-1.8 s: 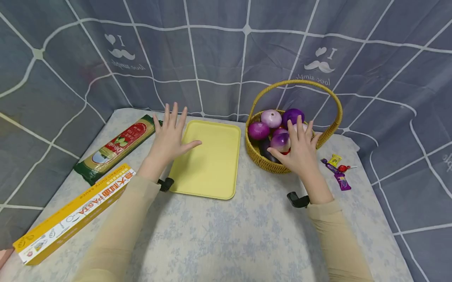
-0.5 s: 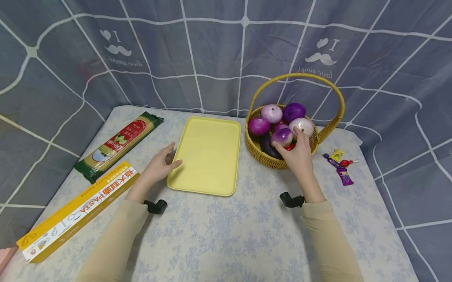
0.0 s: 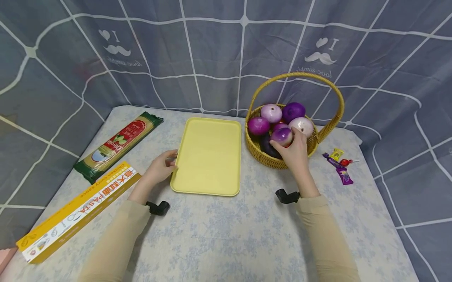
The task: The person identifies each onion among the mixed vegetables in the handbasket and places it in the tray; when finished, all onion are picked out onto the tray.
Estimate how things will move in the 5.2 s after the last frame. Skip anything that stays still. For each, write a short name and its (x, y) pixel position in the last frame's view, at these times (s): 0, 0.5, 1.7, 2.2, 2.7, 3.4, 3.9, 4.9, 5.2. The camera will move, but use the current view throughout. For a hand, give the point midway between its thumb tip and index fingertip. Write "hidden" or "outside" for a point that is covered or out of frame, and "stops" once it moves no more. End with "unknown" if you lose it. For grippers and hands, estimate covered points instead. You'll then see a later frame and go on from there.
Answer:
purple and white onion: (282, 137) (281, 137) (202, 131) stops
right hand: (280, 134) (280, 135) (201, 129) (200, 130) (208, 129) (260, 122) (268, 123) (259, 124) (260, 124)

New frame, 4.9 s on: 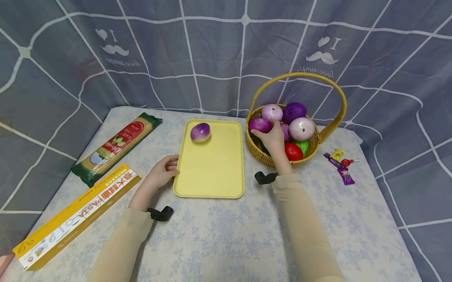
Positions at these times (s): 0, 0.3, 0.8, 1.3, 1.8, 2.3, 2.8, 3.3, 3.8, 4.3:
magenta onion: (260, 126) (261, 126) (256, 123) (227, 129) (224, 133) stops
right hand: (260, 124) (261, 125) (256, 123) (228, 129) (223, 133) (224, 133) (225, 133) (225, 133) (250, 131) (291, 134)

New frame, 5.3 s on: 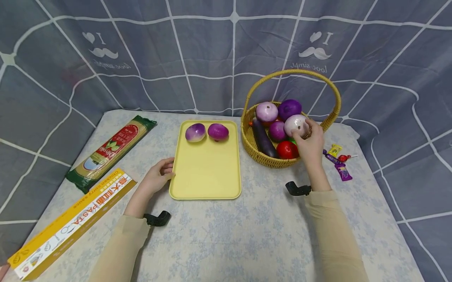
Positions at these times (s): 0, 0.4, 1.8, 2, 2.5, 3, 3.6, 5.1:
large whitish onion: (297, 126) (296, 125) (274, 127) (254, 133) (212, 144) (196, 151) stops
right hand: (298, 125) (297, 122) (273, 126) (253, 131) (210, 143) (193, 149) (191, 151) (267, 127)

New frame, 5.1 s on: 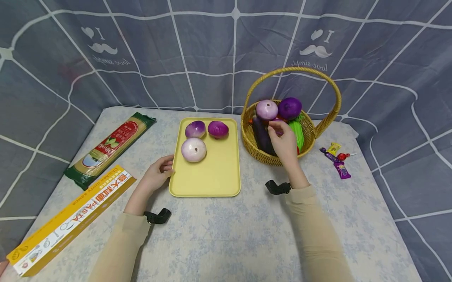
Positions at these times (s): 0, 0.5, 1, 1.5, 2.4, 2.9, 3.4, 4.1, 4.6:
magenta onion: (278, 128) (278, 128) (277, 127) (276, 126) (272, 127) (243, 134) (226, 146) (219, 148) (219, 149)
right hand: (267, 125) (276, 125) (275, 126) (275, 126) (273, 125) (243, 133) (224, 144) (217, 149) (220, 149)

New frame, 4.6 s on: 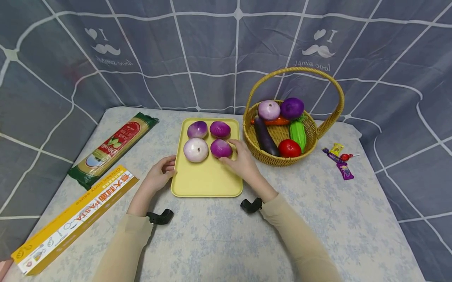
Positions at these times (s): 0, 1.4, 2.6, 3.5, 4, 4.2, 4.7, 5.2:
dark purple onion: (292, 108) (292, 109) (293, 109) (287, 113) (245, 146) (229, 157) (202, 177) (196, 177)
right hand: (222, 149) (296, 104) (293, 111) (288, 114) (246, 146) (229, 158) (201, 177) (194, 175)

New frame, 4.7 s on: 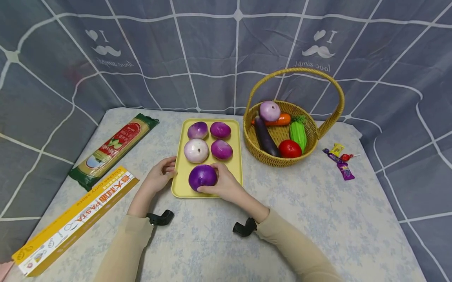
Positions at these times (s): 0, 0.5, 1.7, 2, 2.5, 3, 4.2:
dark purple onion: (203, 178) (196, 178) (194, 174) stops
right hand: (202, 177) (195, 176) (205, 170) (230, 145) (267, 110) (271, 105) (274, 108)

